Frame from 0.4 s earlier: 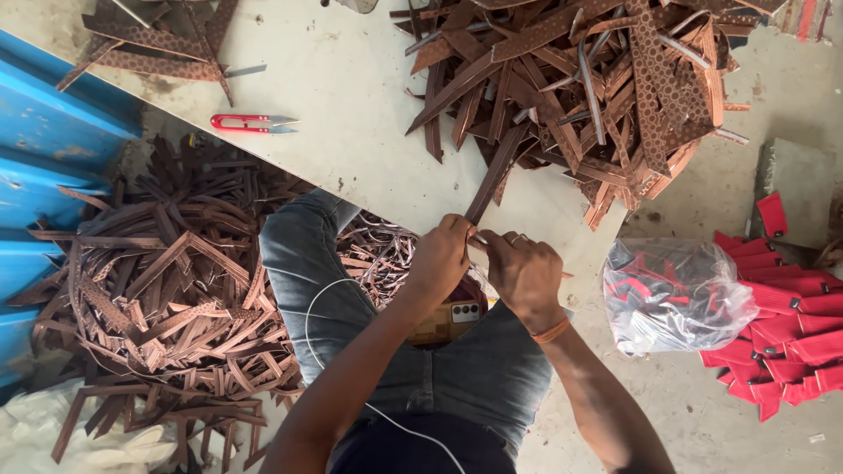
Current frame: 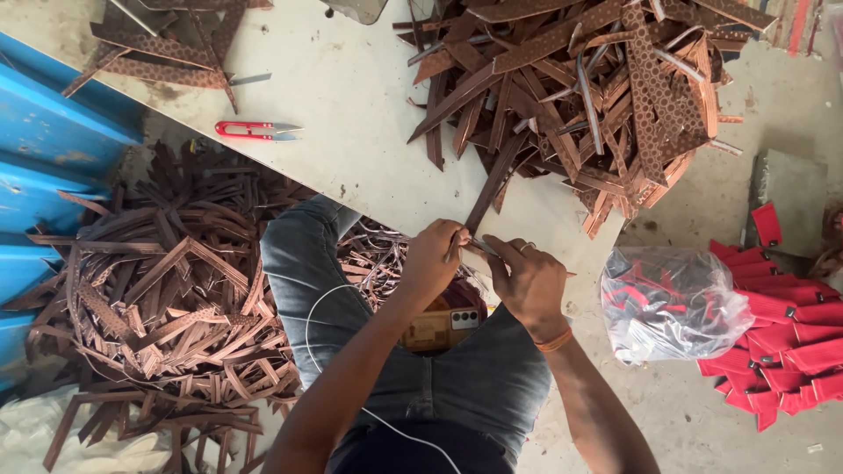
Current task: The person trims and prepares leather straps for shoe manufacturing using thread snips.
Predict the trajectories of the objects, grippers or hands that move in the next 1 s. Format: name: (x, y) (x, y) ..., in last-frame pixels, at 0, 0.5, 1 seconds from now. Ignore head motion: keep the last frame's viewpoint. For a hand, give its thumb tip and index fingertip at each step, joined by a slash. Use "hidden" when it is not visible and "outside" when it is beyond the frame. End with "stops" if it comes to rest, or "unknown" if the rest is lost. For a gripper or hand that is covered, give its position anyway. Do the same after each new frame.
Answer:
left hand: (461, 236)/(463, 233) (462, 253)/(463, 237) (452, 237)/(458, 233)

